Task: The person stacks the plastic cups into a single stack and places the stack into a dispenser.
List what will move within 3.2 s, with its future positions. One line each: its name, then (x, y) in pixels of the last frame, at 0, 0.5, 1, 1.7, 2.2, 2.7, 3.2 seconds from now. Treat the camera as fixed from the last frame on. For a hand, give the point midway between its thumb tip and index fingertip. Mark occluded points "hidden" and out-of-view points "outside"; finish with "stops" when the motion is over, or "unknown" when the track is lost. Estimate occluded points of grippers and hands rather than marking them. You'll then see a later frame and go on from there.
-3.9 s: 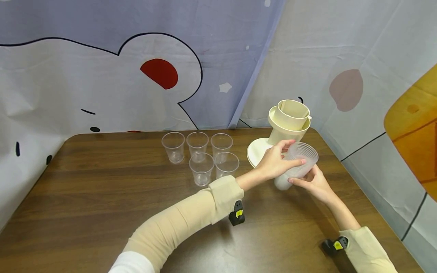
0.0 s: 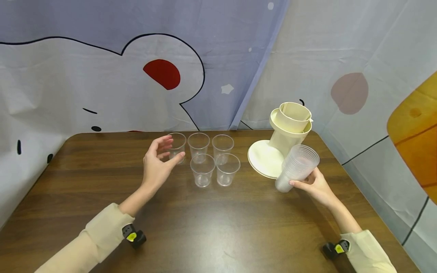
left hand: (179, 145) (169, 141) (169, 143) (173, 144) stops

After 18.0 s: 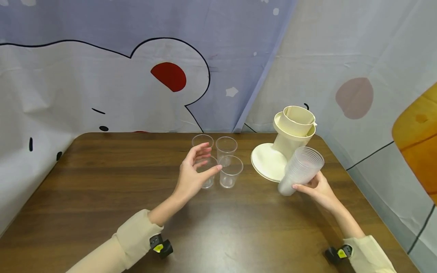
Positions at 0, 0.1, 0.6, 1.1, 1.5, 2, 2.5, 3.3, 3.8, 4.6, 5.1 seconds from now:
clear plastic cup: (206, 172) (206, 172) (206, 172) (206, 172) (206, 172) (206, 172) (206, 171) (204, 174) (207, 180) (226, 191) (240, 188)

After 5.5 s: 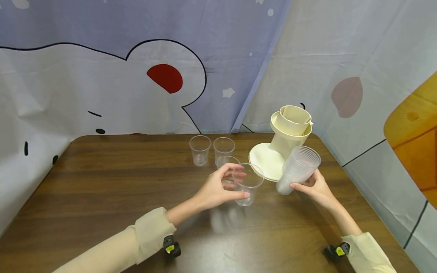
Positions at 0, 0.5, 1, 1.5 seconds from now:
clear plastic cup: (247, 184) (256, 176) (264, 169) hidden
left hand: (245, 180) (254, 172) (261, 165) unknown

